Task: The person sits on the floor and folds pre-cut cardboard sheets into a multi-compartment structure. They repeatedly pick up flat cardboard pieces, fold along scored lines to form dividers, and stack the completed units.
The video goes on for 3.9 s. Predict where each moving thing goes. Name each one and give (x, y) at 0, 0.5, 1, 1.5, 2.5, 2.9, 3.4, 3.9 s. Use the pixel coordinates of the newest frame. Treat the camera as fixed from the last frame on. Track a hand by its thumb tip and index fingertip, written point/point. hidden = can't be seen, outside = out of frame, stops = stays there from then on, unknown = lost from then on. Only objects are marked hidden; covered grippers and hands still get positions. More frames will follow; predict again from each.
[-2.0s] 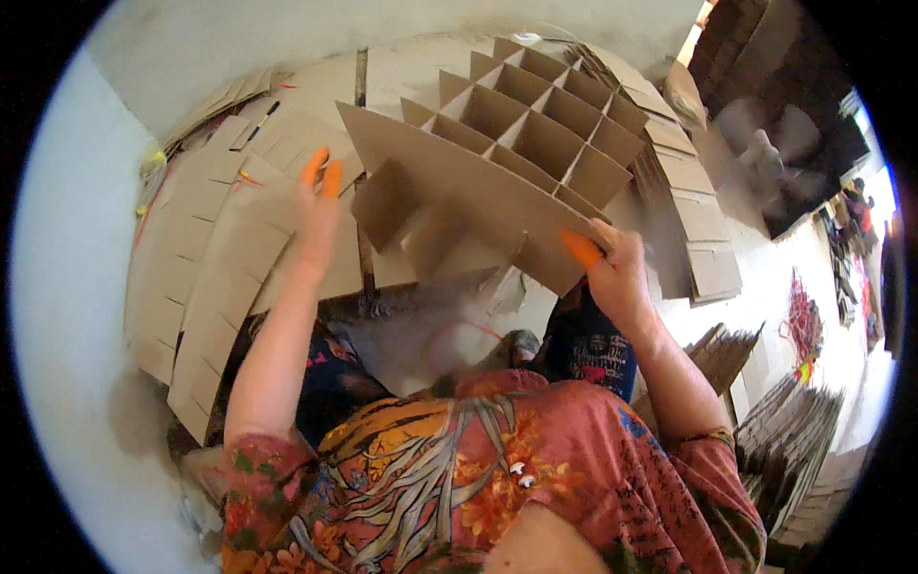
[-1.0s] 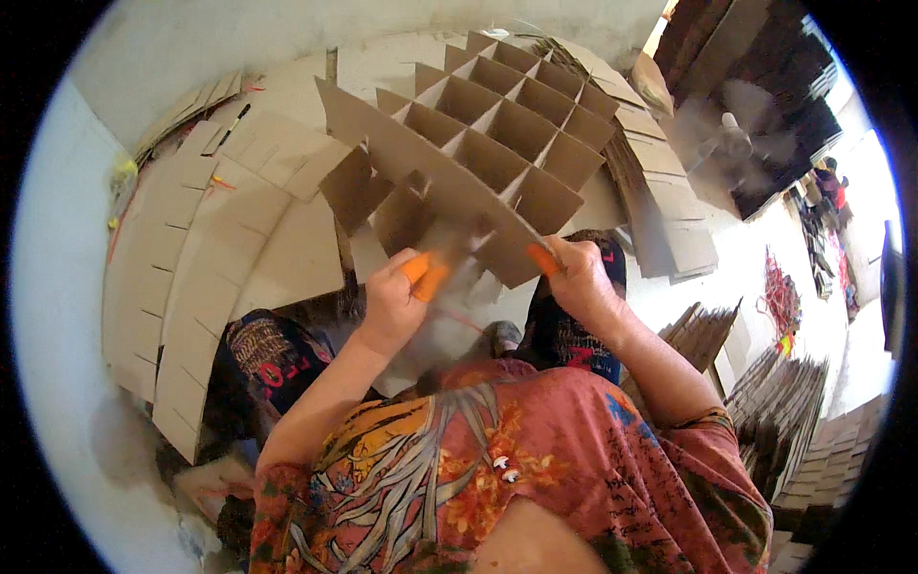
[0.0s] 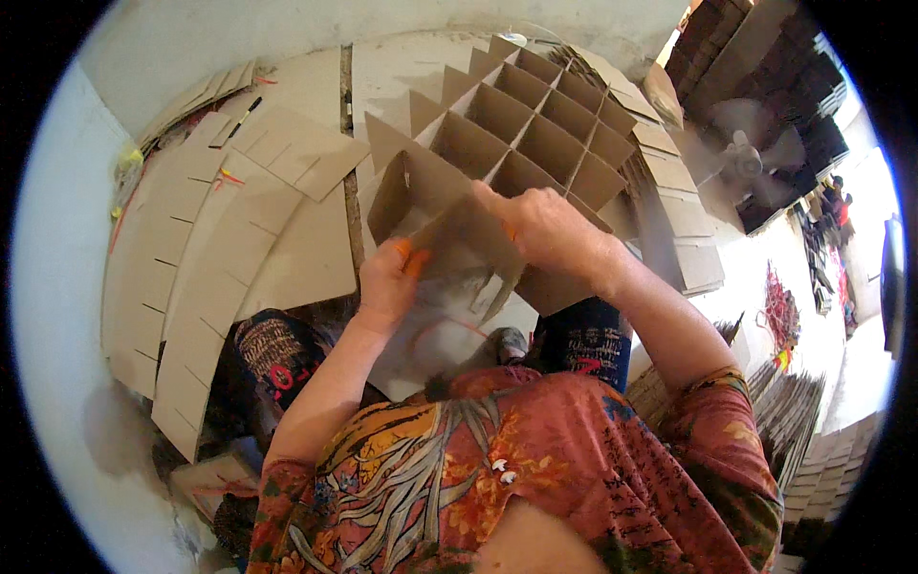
cardboard grid divider: (499, 169) (502, 171) (548, 184) (648, 90) (648, 149) stops
long slotted cardboard strip: (212, 287) (212, 287) (212, 287) (212, 287) (208, 297) (192, 328) (148, 288) (168, 265)
left hand: (424, 257)/(414, 253) (415, 247)/(407, 213) (494, 323)/(503, 283) (376, 221)/(358, 200) (229, 344)/(205, 317) (194, 418)/(170, 390) (140, 335)/(126, 322) (148, 314)/(125, 315)
right hand: (514, 221)/(482, 181) (564, 177)/(595, 149) (567, 218)/(562, 193) (682, 179)/(677, 147) (518, 294)/(511, 271) stops

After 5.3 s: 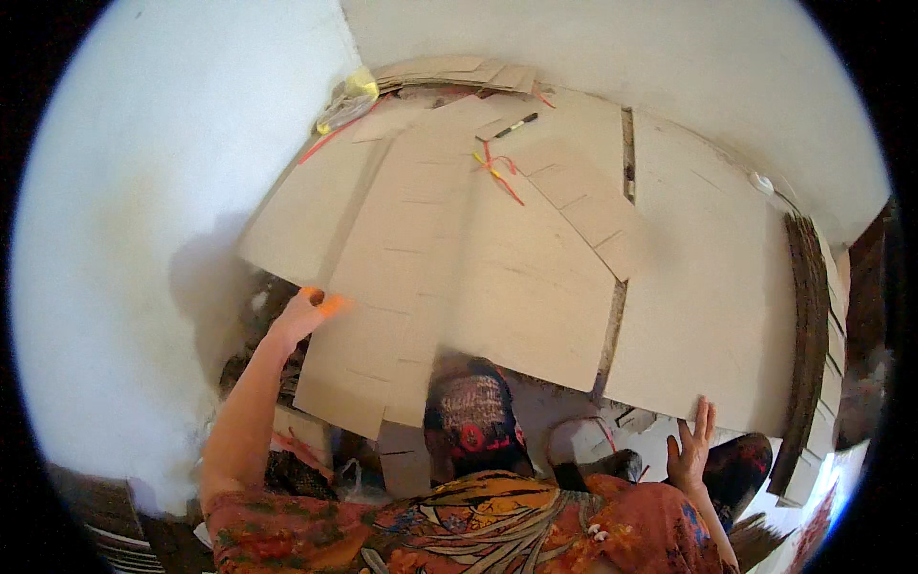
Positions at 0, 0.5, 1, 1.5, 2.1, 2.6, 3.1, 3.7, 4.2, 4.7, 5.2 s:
long slotted cardboard strip: (387, 273) (388, 270) (423, 273) (445, 277) (440, 305) (424, 304) (485, 230) stops
bunch of slotted cardboard strips: (394, 273) (396, 271) (428, 278) (444, 281) (435, 307) (423, 308) (487, 234) stops
left hand: (339, 301)/(320, 296) (350, 313)/(335, 299) (347, 382)/(312, 324) (339, 374)/(317, 331) (374, 358)/(336, 316) (341, 340)/(317, 297) (363, 293)/(362, 284) (595, 448)/(606, 434) (633, 468)/(641, 455) (567, 507)/(574, 492) (528, 462)/(526, 448)
right hand: (676, 440)/(682, 425) (671, 449)/(677, 429) (668, 457)/(674, 437) (661, 465)/(664, 450) (656, 466)/(658, 451) (652, 467)/(654, 451) (641, 459)/(643, 456) (678, 519)/(676, 515) (643, 519)/(640, 512) (653, 522)/(649, 519) (656, 520)/(654, 515)

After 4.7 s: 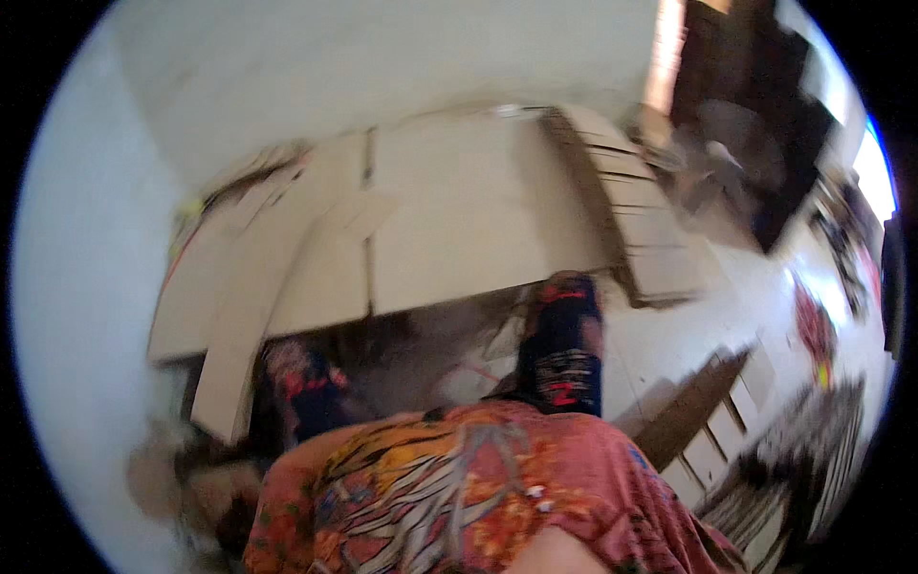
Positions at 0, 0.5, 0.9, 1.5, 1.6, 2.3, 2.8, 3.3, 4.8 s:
stool with pink checkered seat: hidden hidden hidden hidden hidden hidden hidden (467, 465) (446, 482)
left hand: (432, 425)/(432, 411) (390, 411)/(385, 402) (424, 376)/(417, 369) (427, 376)/(419, 371) (426, 379)/(418, 374) (440, 424)/(431, 421) (443, 458)/(436, 450) (457, 452)/(442, 457) (438, 467)/(426, 458)
right hand: (562, 411)/(561, 412) (557, 405)/(557, 405) (523, 395)/(524, 394) (517, 399)/(517, 398) (519, 404)/(519, 403) (527, 429)/(531, 427) (522, 440)/(528, 435) (516, 451)/(522, 442) (554, 471)/(560, 459)

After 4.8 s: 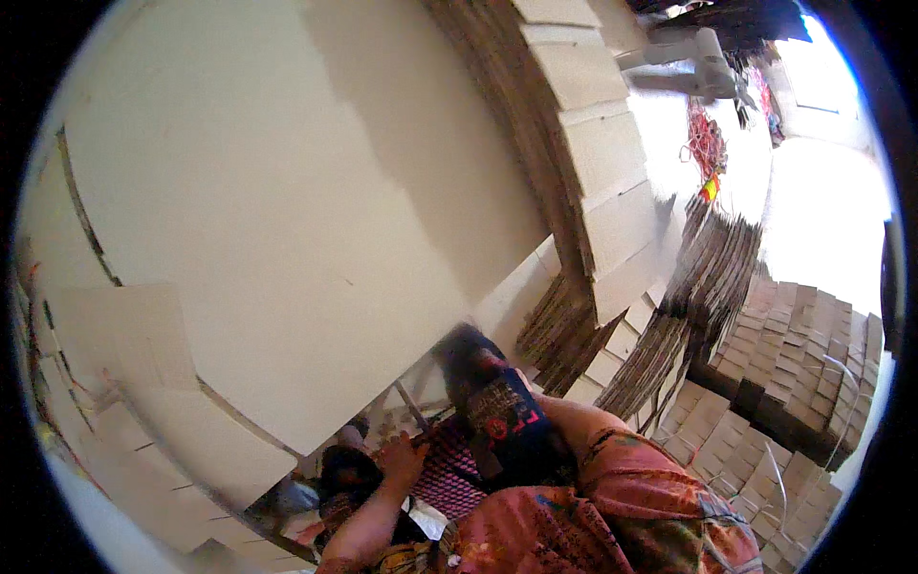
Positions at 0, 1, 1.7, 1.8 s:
stool with pink checkered seat: (448, 466) (654, 411) stops
left hand: (425, 446)/(407, 438) (317, 298)/(271, 247) (433, 157)/(403, 155) (440, 136)/(417, 140)
right hand: (503, 380)/(503, 366) (587, 209)/(624, 173) (563, 130)/(573, 106) (564, 130)/(572, 106)

